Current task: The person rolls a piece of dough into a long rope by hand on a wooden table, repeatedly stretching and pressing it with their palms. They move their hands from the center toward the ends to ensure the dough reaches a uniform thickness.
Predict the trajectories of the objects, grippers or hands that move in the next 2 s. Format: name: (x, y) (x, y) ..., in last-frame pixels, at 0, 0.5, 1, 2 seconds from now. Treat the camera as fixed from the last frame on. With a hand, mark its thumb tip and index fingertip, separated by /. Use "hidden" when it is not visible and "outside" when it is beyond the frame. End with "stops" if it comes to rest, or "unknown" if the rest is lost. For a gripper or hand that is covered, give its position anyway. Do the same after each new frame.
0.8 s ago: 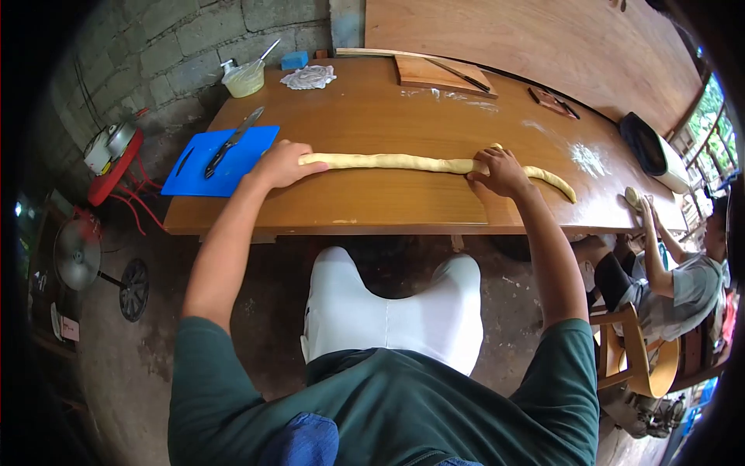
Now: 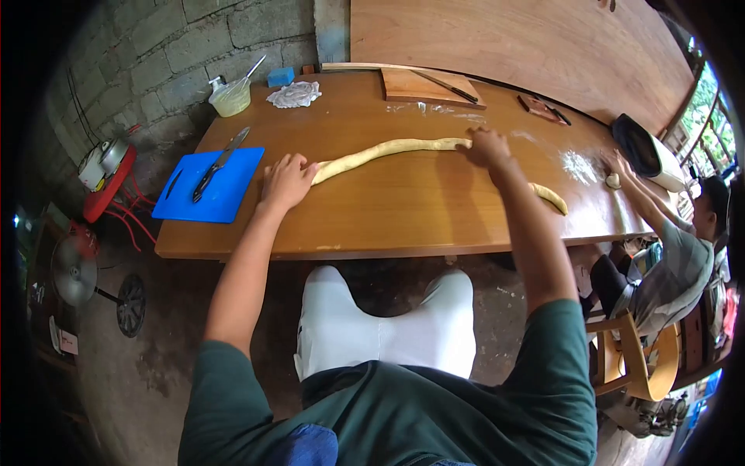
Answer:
long yellow dough rope: (433, 144) (397, 160) (404, 171) (394, 136)
left hand: (318, 169)/(301, 166) (301, 204)/(298, 185) (329, 220)/(321, 189) (302, 108)/(297, 100)
right hand: (456, 150)/(470, 133) (435, 162)/(441, 153) (334, 212)/(343, 187) (323, 100)/(337, 99)

